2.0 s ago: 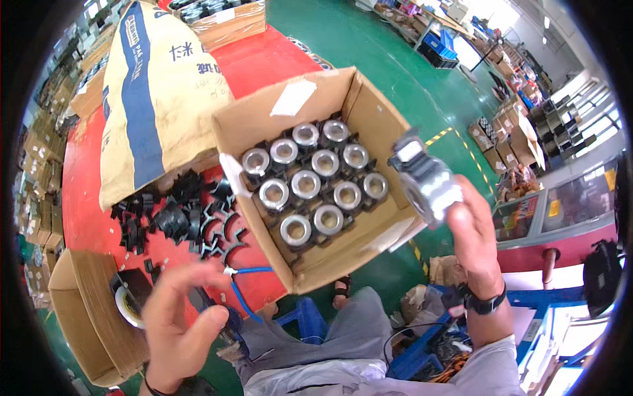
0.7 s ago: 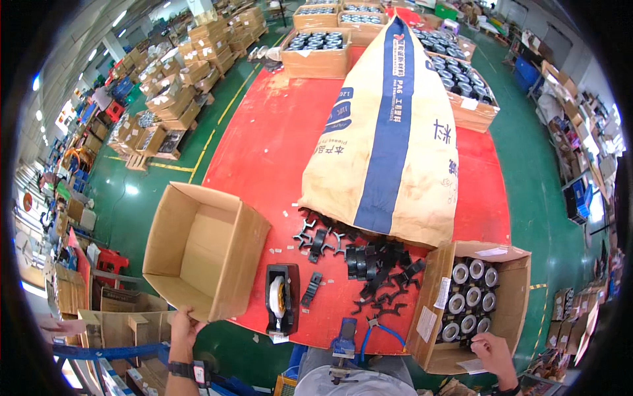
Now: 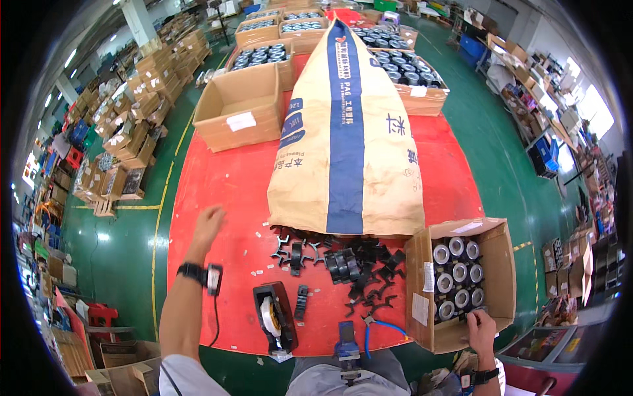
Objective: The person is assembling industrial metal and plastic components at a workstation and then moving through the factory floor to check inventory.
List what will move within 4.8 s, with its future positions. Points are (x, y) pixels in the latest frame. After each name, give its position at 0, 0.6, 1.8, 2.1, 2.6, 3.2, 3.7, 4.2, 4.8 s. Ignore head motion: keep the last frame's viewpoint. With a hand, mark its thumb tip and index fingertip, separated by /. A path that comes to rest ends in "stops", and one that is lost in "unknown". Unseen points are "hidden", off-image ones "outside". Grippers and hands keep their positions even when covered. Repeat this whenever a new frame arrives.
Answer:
left hand: (222, 212)/(223, 208) outside (330, 320)/(331, 320) (333, 335)/(333, 333) (321, 343)/(323, 339) (359, 372)/(359, 366) (435, 384)/(431, 377) (481, 391)/(478, 385) outside
right hand: (472, 315)/(473, 317) (470, 312)/(469, 317) outside outside outside unknown

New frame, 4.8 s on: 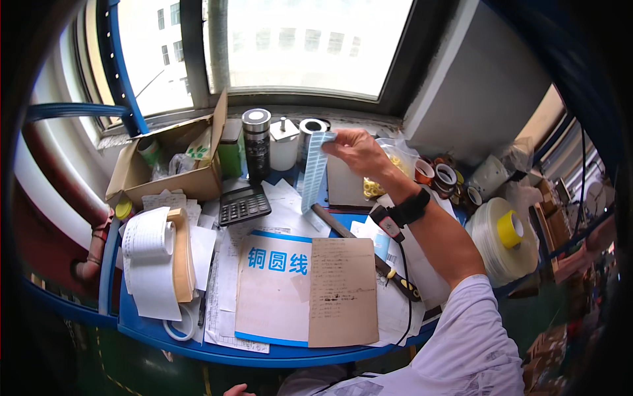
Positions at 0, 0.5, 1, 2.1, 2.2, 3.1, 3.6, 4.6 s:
strip of blue-and-white labels: (314, 170) (342, 166) outside (436, 394) (436, 388) outside (465, 372) hidden
left hand: outside/(245, 388) outside/(234, 390) outside outside outside/(422, 395) outside (470, 370)/(465, 373) (517, 321)/(514, 324)
right hand: (324, 146)/(320, 148) (379, 156)/(375, 153) outside outside outside outside outside (507, 370)/(502, 371)

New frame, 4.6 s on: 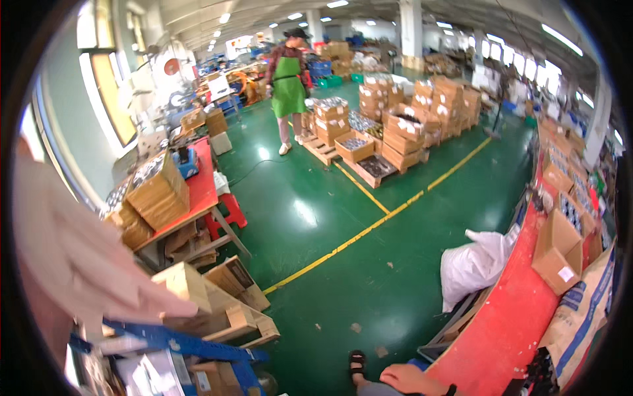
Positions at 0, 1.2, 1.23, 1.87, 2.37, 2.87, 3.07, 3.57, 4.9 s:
left hand: outside (250, 223)/(252, 228) (249, 230)/(250, 235) (239, 204)/(239, 208) (229, 181)/(232, 183) (229, 174)/(230, 176) (216, 155)/(217, 157) (218, 144)/(217, 148) (234, 119)/(237, 120)
right hand: (383, 380)/(383, 379) (393, 237)/(395, 239) (391, 223)/(393, 225) (334, 164)/(339, 167) (311, 153)/(315, 156) (285, 130)/(286, 132) (285, 133)/(286, 135) (265, 113)/(265, 115) (295, 106)/(294, 108)

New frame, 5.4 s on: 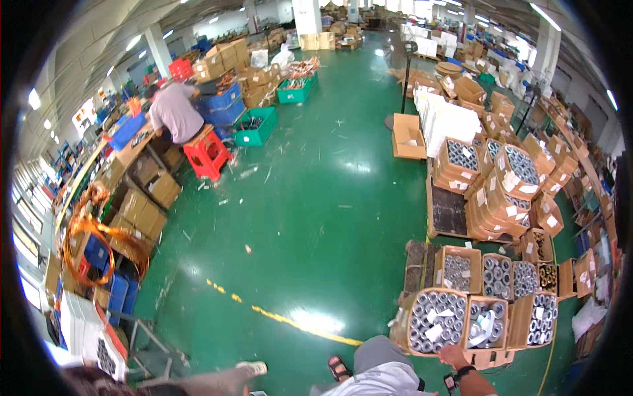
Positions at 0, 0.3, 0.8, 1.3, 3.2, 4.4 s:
strip of blue-and-white labels: hidden (242, 313) (248, 216) (260, 146) hidden (334, 37)
left hand: (264, 392)/(257, 385) (249, 336)/(246, 326) (263, 285)/(266, 279) (258, 148)/(260, 151) (310, 62)/(310, 63) (336, 37)/(335, 40)
right hand: (442, 352)/(441, 358) (421, 328)/(421, 333) (395, 186)/(395, 191) (389, 192)/(389, 195) (368, 74)/(366, 75) (376, 66)/(376, 67)

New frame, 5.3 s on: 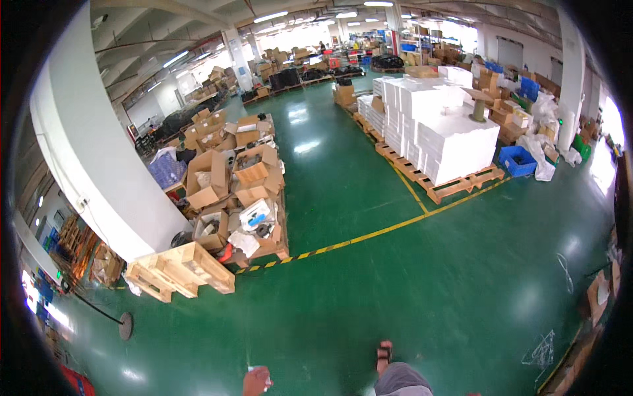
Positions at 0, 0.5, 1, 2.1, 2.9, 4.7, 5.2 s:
strip of blue-and-white labels: (261, 375) (262, 279) (269, 207) (278, 132) (279, 132) hidden hidden
left hand: (265, 374)/(267, 372) (284, 365)/(283, 367) (262, 203)/(269, 206) (283, 132)/(283, 133) (278, 131)/(279, 133) (257, 102)/(258, 105) (257, 104)/(260, 107)
right hand: outside (431, 228)/(430, 234) (423, 244)/(421, 247) (374, 140)/(374, 142) (331, 106)/(331, 106) (244, 122)/(244, 124) (248, 126)/(246, 129)

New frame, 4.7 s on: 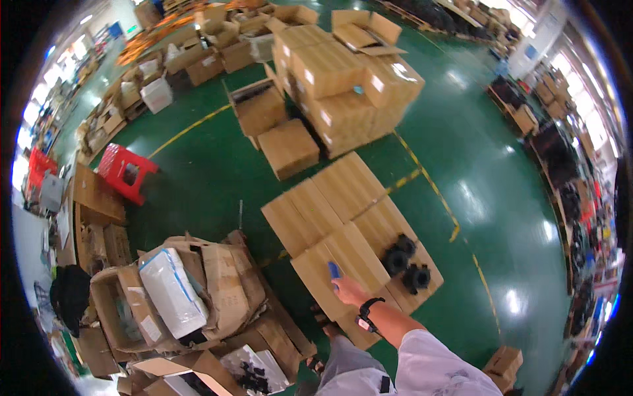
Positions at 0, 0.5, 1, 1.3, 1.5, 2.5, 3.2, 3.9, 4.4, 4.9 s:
strip of blue-and-white labels: hidden hidden hidden hidden hidden (181, 256) (160, 194) (153, 200) (148, 205) (172, 221)
left hand: outside outside outside (221, 366)/(221, 359) (216, 342)/(215, 334) (187, 263)/(188, 251) (163, 196)/(166, 194) (147, 211)/(152, 214) (153, 203)/(154, 206) (178, 215)/(177, 215)
right hand: (337, 289)/(335, 284) (342, 287)/(339, 277) (349, 282)/(350, 279) (385, 298)/(385, 298) (387, 312)/(388, 310) (381, 303)/(381, 304) (332, 206)/(331, 213) (282, 118)/(285, 124) (333, 105)/(334, 106) (256, 81)/(257, 83)

